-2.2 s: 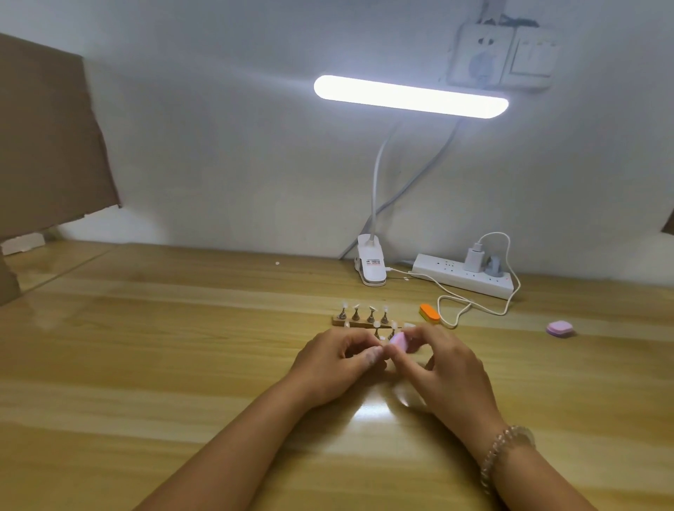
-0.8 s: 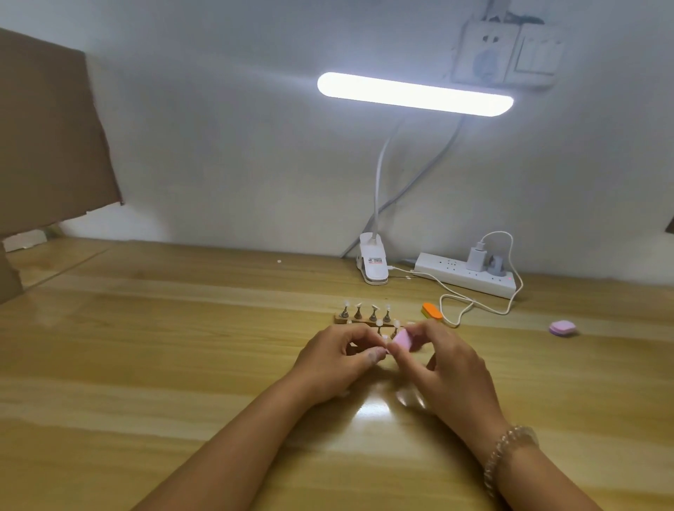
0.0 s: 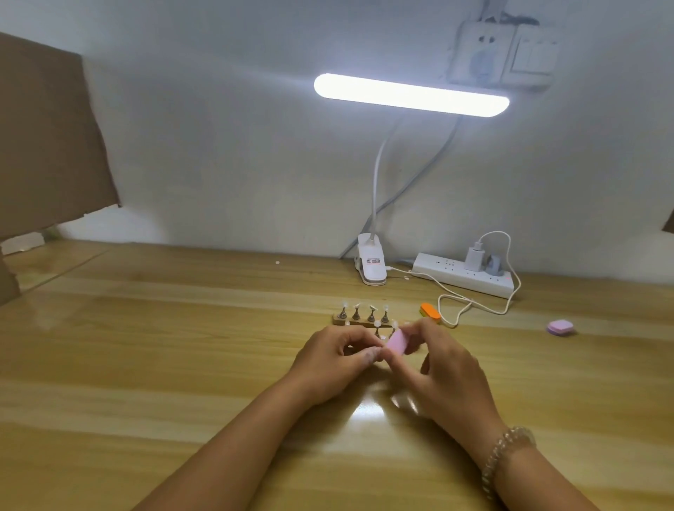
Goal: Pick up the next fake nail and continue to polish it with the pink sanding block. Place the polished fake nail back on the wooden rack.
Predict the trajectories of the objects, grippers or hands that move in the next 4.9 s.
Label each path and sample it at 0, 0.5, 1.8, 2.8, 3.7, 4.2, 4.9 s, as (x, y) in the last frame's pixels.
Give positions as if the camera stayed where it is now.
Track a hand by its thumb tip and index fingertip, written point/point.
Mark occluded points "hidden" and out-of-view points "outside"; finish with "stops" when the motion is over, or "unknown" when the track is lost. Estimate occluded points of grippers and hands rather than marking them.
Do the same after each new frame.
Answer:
pink sanding block: (396, 342) (399, 340) (385, 368) (381, 376) (390, 365) (387, 367) (393, 339)
fake nail on metal stand: (383, 342) (382, 341) (379, 340) (341, 329) (360, 328) stops
fake nail on metal stand: hidden hidden hidden hidden (344, 329) (352, 332) (382, 343)
left hand: (381, 350)/(388, 351) (377, 345)/(387, 351) (372, 342)/(379, 341) (354, 337)/(346, 324) (348, 330)/(347, 331) (355, 337)/(357, 341) (381, 351)/(390, 350)
right hand: (379, 358)/(396, 339) (382, 353)/(406, 342) (369, 378)/(391, 353) (370, 335)/(370, 327) (365, 368)/(392, 364) (372, 382)/(399, 363) (390, 355)/(395, 329)

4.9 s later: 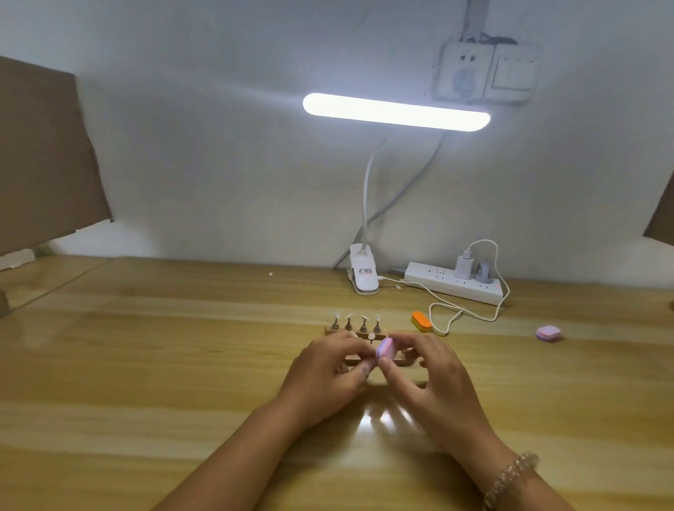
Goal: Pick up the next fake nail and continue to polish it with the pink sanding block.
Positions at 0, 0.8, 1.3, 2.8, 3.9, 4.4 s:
pink sanding block: (385, 350) (387, 355) (386, 353) (382, 356) (377, 365) (378, 370)
right hand: (382, 366)/(386, 340) (378, 374)/(384, 344) (378, 371)/(384, 344) (376, 376)/(375, 342) (369, 387)/(372, 357) (370, 391)/(378, 372)

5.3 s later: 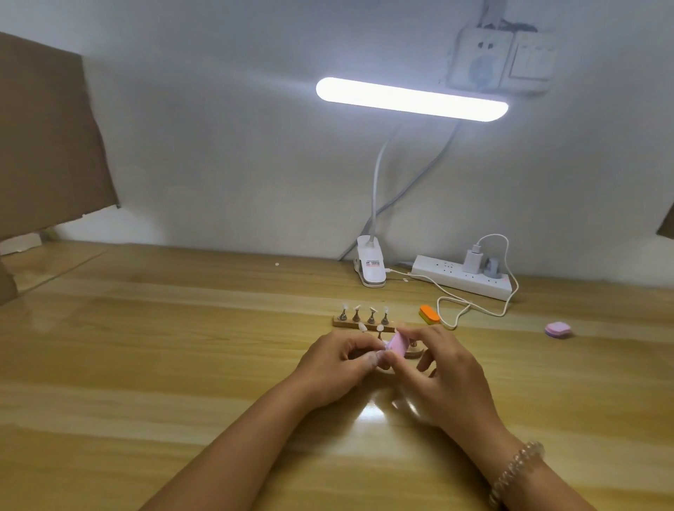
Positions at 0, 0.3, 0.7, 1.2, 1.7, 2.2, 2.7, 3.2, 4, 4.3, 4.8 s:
pink sanding block: (397, 343) (388, 351) (396, 340) (398, 344) (392, 346) (387, 352) (386, 353) (390, 351) (390, 349) (399, 343) (397, 345)
right hand: (383, 360)/(392, 336) (376, 369)/(384, 339) (383, 358)/(395, 336) (387, 354)/(395, 335) (381, 360)/(395, 340) (376, 364)/(385, 344) (377, 367)/(379, 338) (377, 368)/(387, 340) (379, 361)/(391, 343) (385, 357)/(399, 339) (379, 359)/(397, 342)

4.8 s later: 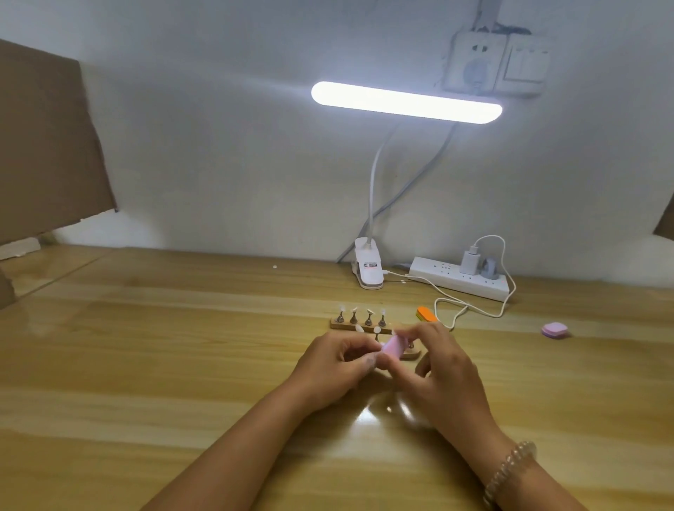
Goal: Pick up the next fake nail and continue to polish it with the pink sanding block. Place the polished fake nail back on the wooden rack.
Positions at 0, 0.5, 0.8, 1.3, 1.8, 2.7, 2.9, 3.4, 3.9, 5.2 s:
pink sanding block: (394, 347) (392, 347) (398, 344) (399, 344) (389, 350) (380, 383) (376, 384) (376, 384) (376, 384) hidden
fake nail on metal stand: (379, 349) (379, 351) (383, 348) (383, 349) (376, 351) (340, 326) (346, 335) (341, 337) (341, 337) hidden
left hand: (381, 355)/(392, 359) (377, 354)/(389, 358) (378, 355)/(390, 360) (383, 357)/(390, 359) (376, 353)/(385, 359) (343, 324)/(344, 325) (349, 333)/(351, 335) stops
right hand: (375, 361)/(394, 344) (374, 364)/(391, 343) (378, 363)/(396, 340) (382, 358)/(390, 339) (375, 367)/(390, 345) (367, 389)/(390, 372) (409, 353)/(428, 358) (408, 358)/(413, 332) (405, 360)/(408, 335) unknown

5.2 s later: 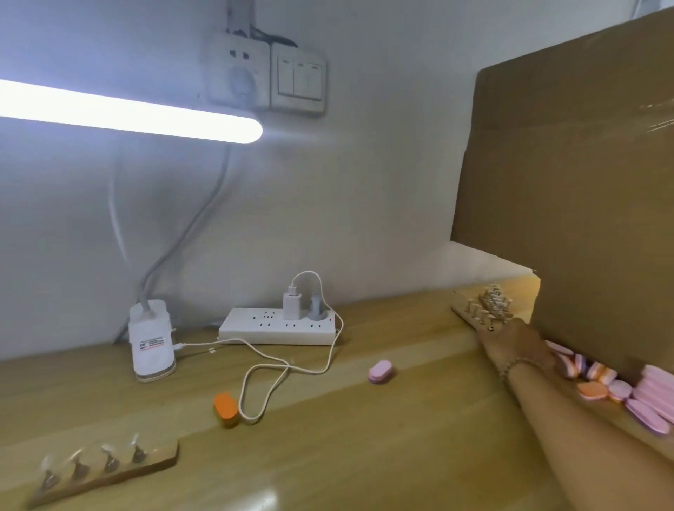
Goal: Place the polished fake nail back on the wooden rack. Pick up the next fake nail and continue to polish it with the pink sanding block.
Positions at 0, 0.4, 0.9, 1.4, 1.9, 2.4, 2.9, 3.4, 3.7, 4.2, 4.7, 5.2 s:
pink sanding block: hidden hidden hidden (137, 492) (194, 459) (176, 455) (118, 489) (110, 507) (122, 489) (129, 486) (128, 491) (119, 504)
fake nail on metal stand: (48, 474) (48, 474) (48, 474) (48, 474) (48, 474) (33, 487) (86, 505) outside outside outside outside outside

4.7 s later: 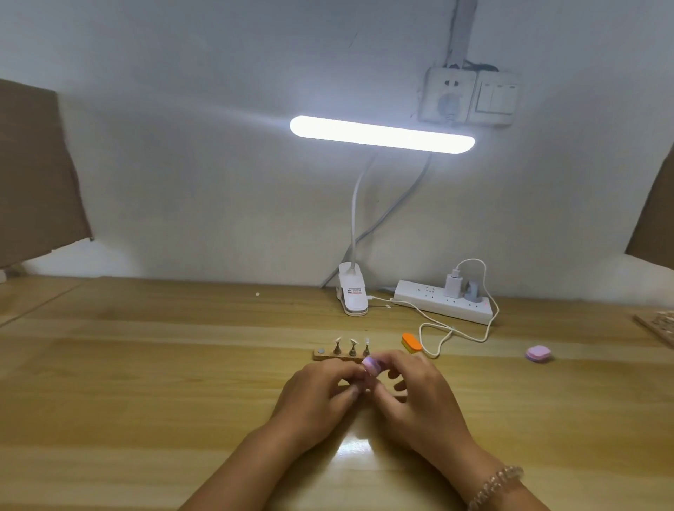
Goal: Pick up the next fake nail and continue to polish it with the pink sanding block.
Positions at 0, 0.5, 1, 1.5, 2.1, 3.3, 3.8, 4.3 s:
pink sanding block: (370, 369) (365, 374) (363, 379) (362, 380) (374, 369) (366, 373) stops
left hand: (362, 383)/(373, 379) (358, 385)/(370, 378) (355, 378)/(366, 383) (353, 377)/(363, 382) (353, 370)/(364, 377) (356, 372)/(367, 380) stops
right hand: (367, 386)/(365, 371) (360, 391)/(360, 355) (360, 397)/(362, 367) (358, 399)/(363, 368) (364, 391)/(375, 370) (359, 392)/(367, 369) (360, 392)/(365, 364) (357, 394)/(363, 372)

